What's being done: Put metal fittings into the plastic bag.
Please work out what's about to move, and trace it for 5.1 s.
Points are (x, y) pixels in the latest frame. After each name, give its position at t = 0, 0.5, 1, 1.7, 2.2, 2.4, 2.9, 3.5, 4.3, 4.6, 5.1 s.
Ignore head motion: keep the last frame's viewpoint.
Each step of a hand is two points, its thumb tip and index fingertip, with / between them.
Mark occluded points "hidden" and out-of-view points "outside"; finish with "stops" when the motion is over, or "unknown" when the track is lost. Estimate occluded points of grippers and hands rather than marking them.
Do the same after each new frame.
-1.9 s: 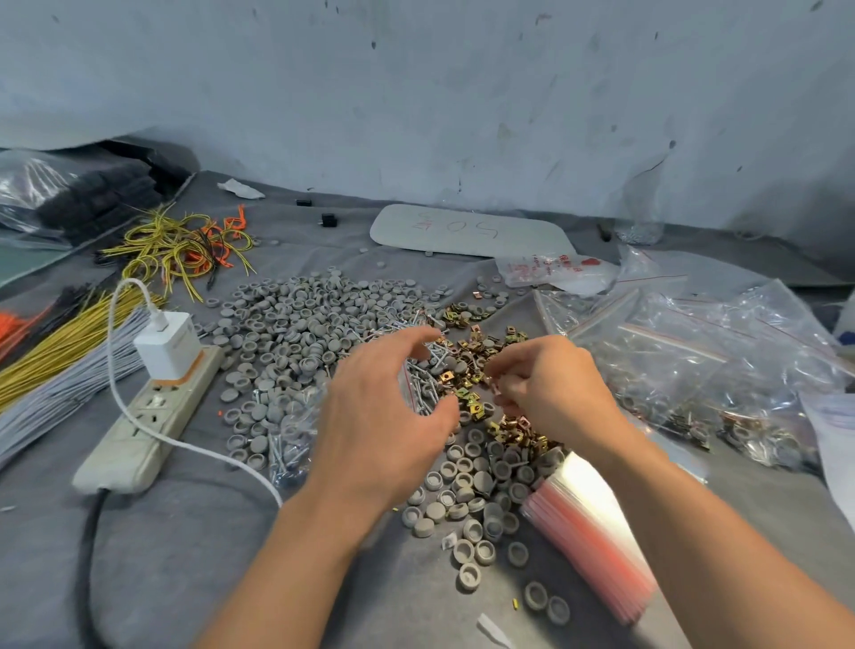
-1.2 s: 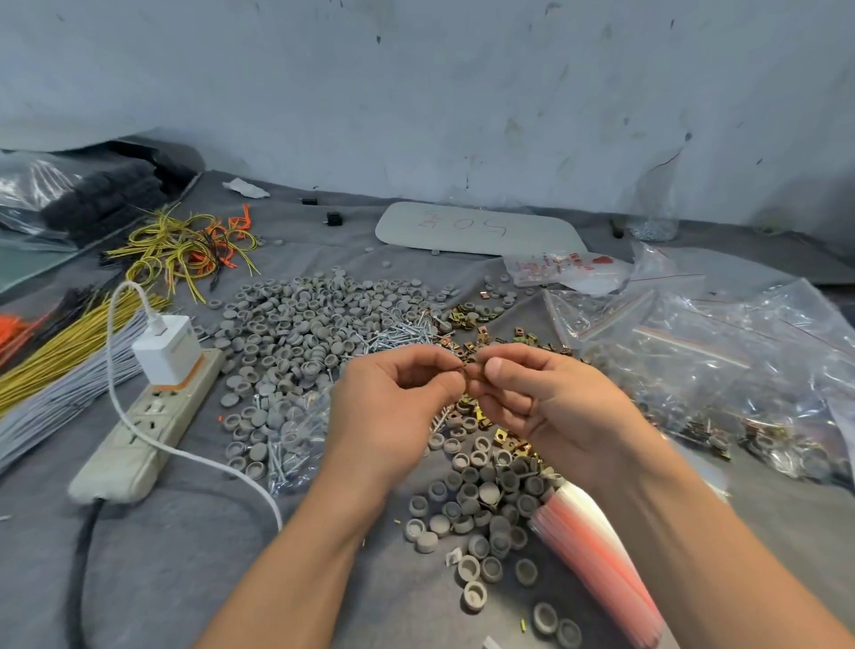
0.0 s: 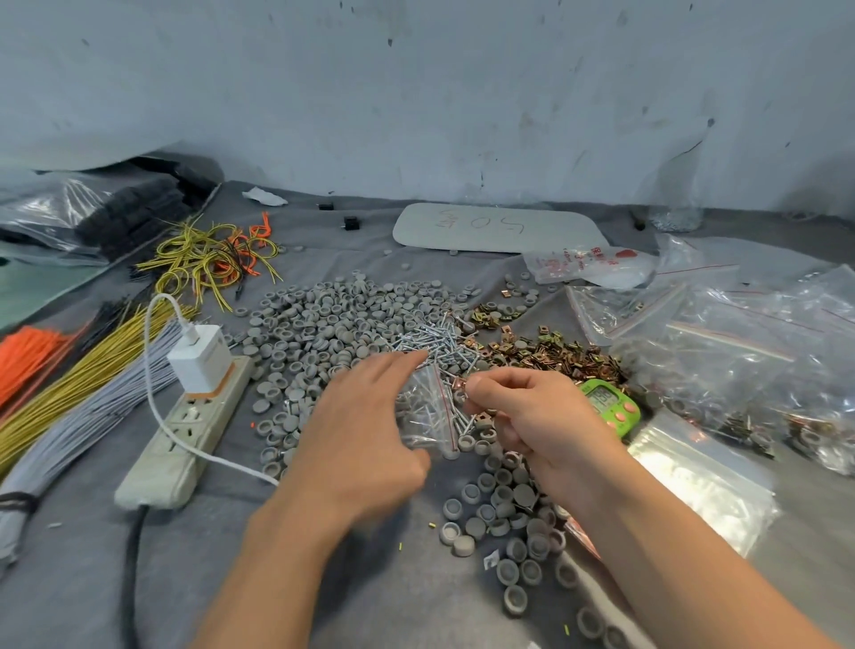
clear zip bag with red seal line: (422, 408) (415, 394) (413, 384) (426, 380) (342, 348) (371, 354) (410, 372) (427, 377) (375, 423) (362, 424) (446, 380)
small brass metal fitting: (460, 389) (471, 381) (483, 373) hidden hidden hidden hidden hidden hidden hidden hidden
small brass metal fitting: hidden hidden hidden hidden hidden hidden hidden hidden (526, 398) (534, 368) (481, 383)
small brass metal fitting: hidden hidden hidden hidden hidden hidden hidden hidden (515, 398) (486, 376) hidden
left hand: (425, 451)/(427, 336) (448, 421)/(436, 355) (460, 404)/(435, 355) (455, 410)/(437, 357) (384, 341)/(347, 297) (404, 358)/(372, 306) (421, 379)/(414, 326) (440, 392)/(434, 333) (535, 407)/(532, 386) (516, 384)/(500, 365) (492, 395)/(481, 311)
right hand: (463, 386)/(462, 391) (434, 393)/(417, 399) (487, 387)/(467, 359) (474, 325)/(453, 314) (514, 413)/(501, 408) (530, 408)/(512, 413) (533, 411)/(513, 415) (524, 395)/(522, 401) (528, 403)/(535, 408) (532, 377)/(534, 378) (478, 382)/(480, 390)

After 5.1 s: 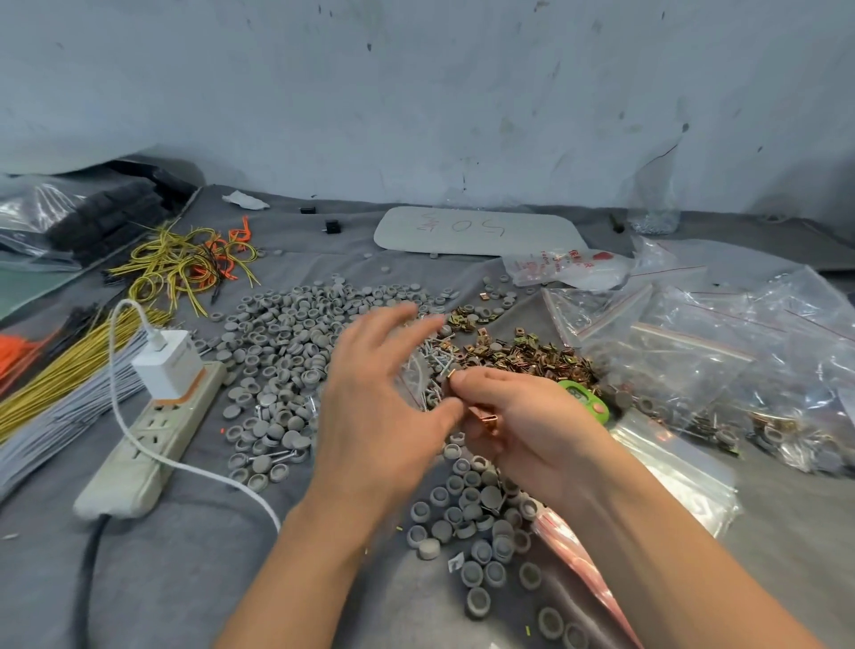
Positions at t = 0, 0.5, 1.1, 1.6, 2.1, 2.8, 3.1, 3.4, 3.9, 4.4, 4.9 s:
clear zip bag with red seal line: (412, 383) (383, 395) (383, 397) (418, 394) (409, 387) (402, 387) (390, 374) (346, 348) (421, 378) (427, 387) (411, 374)
small brass metal fitting: (448, 385) hidden hidden (464, 362) (449, 367) (425, 375) hidden hidden hidden hidden hidden
left hand: (457, 397)/(445, 314) (287, 446)/(328, 349) (317, 420)/(349, 355) (437, 434)/(411, 329) (436, 417)/(418, 332) (435, 417)/(416, 339) (432, 395)/(404, 330) (387, 349)/(356, 308) (451, 399)/(429, 333) (447, 418)/(439, 338) (441, 399)/(422, 327)
right hand: (445, 385)/(446, 393) (429, 366)/(433, 369) (490, 401)/(454, 363) (467, 372)/(468, 346) (420, 373)/(424, 364) (425, 375)/(433, 354) (476, 347)/(473, 337) (489, 425)/(473, 427) (479, 351)/(477, 347) (444, 382)/(436, 371) (506, 386)/(490, 390)

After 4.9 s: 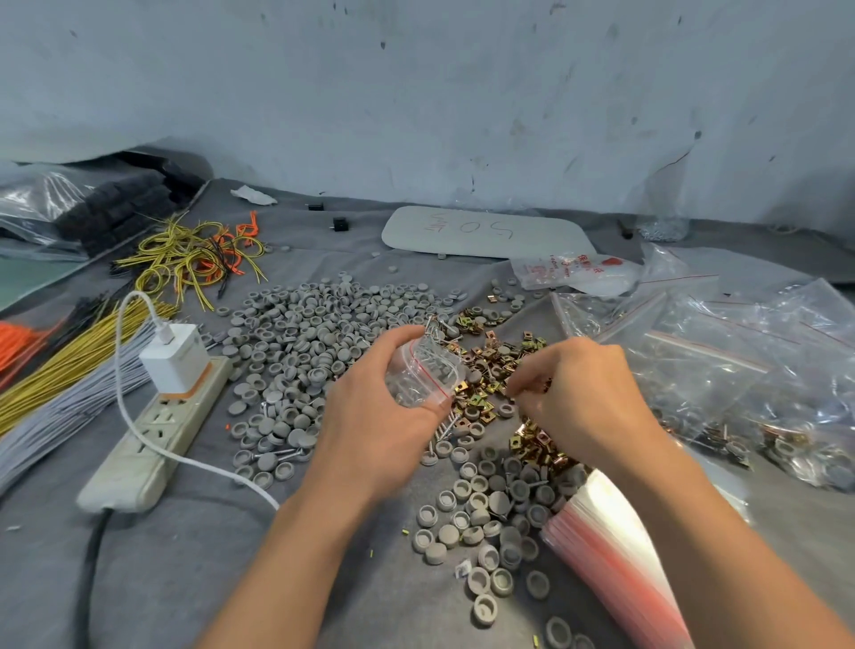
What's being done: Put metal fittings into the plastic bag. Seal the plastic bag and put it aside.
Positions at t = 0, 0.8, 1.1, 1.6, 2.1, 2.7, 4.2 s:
clear zip bag with red seal line: (421, 375) (432, 382) (430, 383) (433, 391) (425, 393) (413, 369) (426, 409)
left hand: (450, 401)/(433, 328) (452, 402)/(440, 331) (453, 402)/(439, 332) (452, 415)/(445, 336) (439, 424)/(439, 340) (458, 410)/(387, 293) (400, 367)/(398, 364)
right hand: (515, 390)/(499, 394) (513, 438)/(508, 443) (515, 431)/(504, 439) (466, 391)/(479, 387) (448, 382)/(430, 368) (454, 367)/(447, 361) (442, 347)/(434, 362)

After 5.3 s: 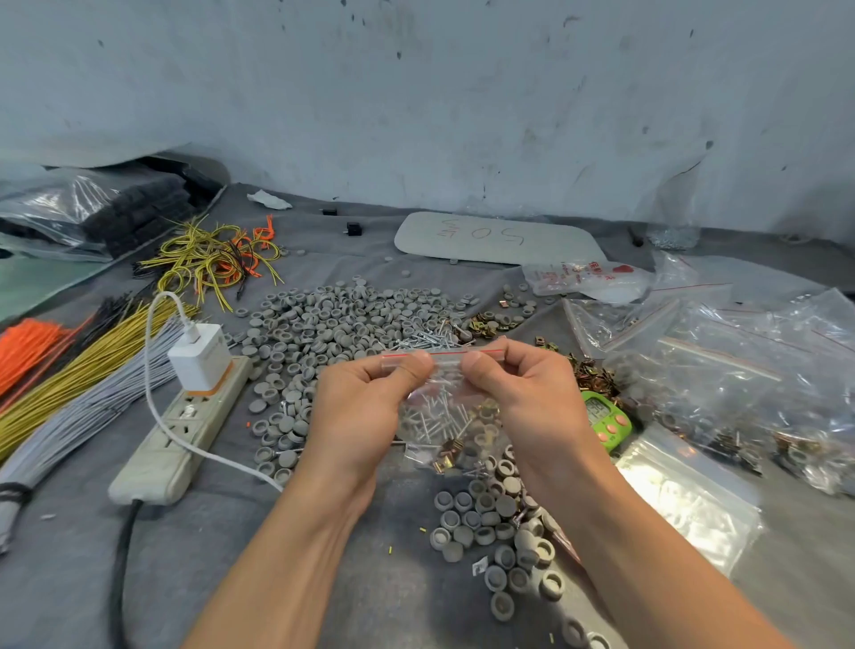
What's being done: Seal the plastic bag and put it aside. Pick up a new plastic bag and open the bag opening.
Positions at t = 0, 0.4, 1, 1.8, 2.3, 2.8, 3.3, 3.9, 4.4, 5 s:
clear zip bag with red seal line: (444, 411) (447, 405) (454, 384) (510, 345) (710, 324) (781, 359) (799, 389) (788, 397) stops
clear zip bag with red seal line: hidden hidden hidden hidden hidden hidden hidden (654, 519) (653, 516) (685, 442)
left hand: (431, 358)/(443, 363) (413, 337)/(445, 361) (475, 429)/(477, 389) (493, 413)/(498, 384) (680, 389)/(653, 341) (705, 380)/(739, 331) (668, 397)/(709, 372) (597, 490)/(628, 487) (620, 511)/(629, 510) (630, 511)/(634, 496)
right hand: (457, 359)/(455, 366) (476, 353)/(459, 364) (490, 350)/(468, 362) (513, 408)/(503, 415) (696, 387)/(693, 380) (704, 412)/(700, 369) (732, 424)/(720, 384) (642, 507)/(641, 500) (638, 516)/(644, 529) (708, 433)/(679, 451)

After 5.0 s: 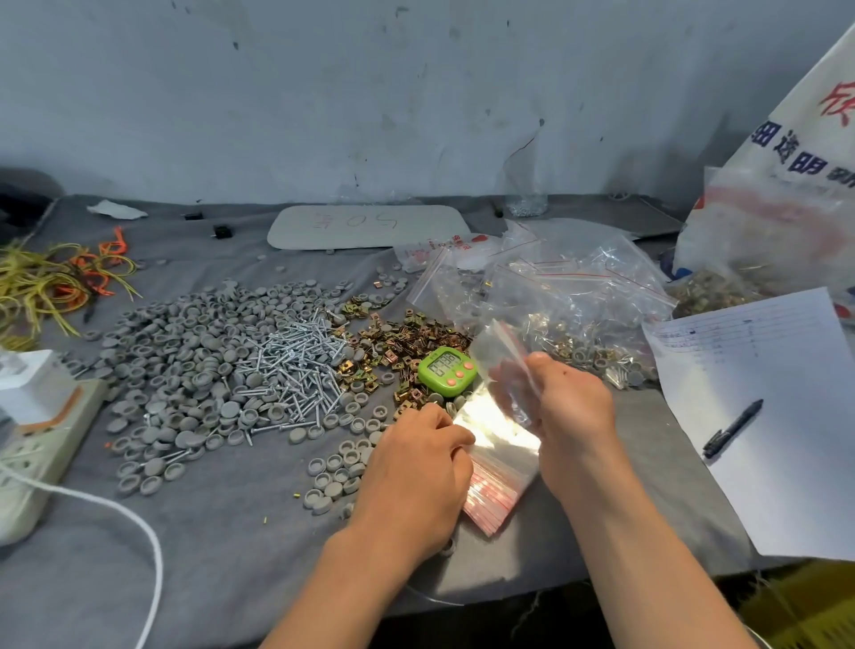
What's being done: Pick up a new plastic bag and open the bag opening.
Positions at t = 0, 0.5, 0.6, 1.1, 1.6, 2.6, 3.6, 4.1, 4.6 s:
clear zip bag with red seal line: (508, 372) (488, 421) (497, 427) (490, 354) (594, 286) (356, 325) (289, 361) (304, 390) (291, 357)
left hand: (468, 435)/(477, 424) (495, 437)/(490, 401) (481, 445)/(483, 420) (487, 446)/(474, 447) (480, 442)/(480, 440) (359, 364)/(367, 360) (297, 373)/(294, 376) (317, 404)/(309, 405) (291, 372)/(282, 394)
right hand: (521, 361)/(497, 378) (482, 417)/(477, 424) (496, 411)/(491, 424) (512, 348)/(495, 344) (599, 300)/(596, 283) (363, 355)/(352, 348) (297, 377)/(280, 394) (312, 381)/(304, 404) (310, 369)/(298, 384)

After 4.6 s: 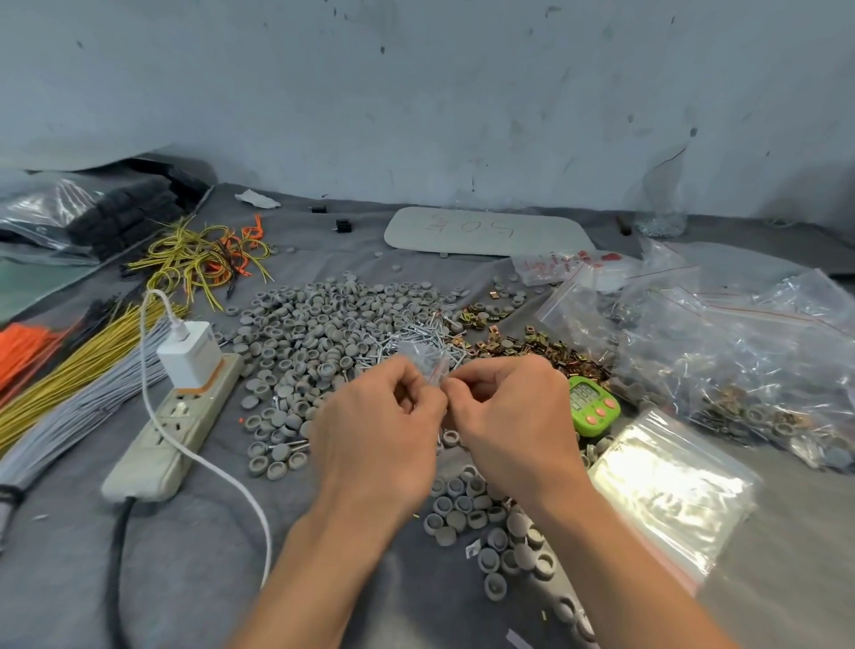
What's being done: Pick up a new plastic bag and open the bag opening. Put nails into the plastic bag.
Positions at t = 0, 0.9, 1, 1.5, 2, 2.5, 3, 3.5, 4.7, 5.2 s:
clear zip bag with red seal line: (427, 364) (437, 374) (445, 375) (453, 340) (443, 356) (376, 362) (450, 353) (454, 356) (288, 349) (275, 354)
left hand: (430, 382)/(420, 404) (432, 405)/(427, 403) (414, 394)/(405, 389) (439, 384)/(446, 374) (460, 404)/(446, 405) (455, 393)/(439, 395) (455, 403)/(435, 418) (435, 425)/(460, 368) (327, 363)/(257, 310) (307, 363)/(240, 318)
right hand: (446, 381)/(433, 396) (449, 398)/(454, 432) (449, 412)/(463, 446) (426, 404)/(402, 398) (442, 396)/(432, 361) (438, 392)/(414, 395) (452, 424)/(432, 361) (452, 363)/(431, 353) (347, 341)/(324, 312) (331, 368)/(326, 357)

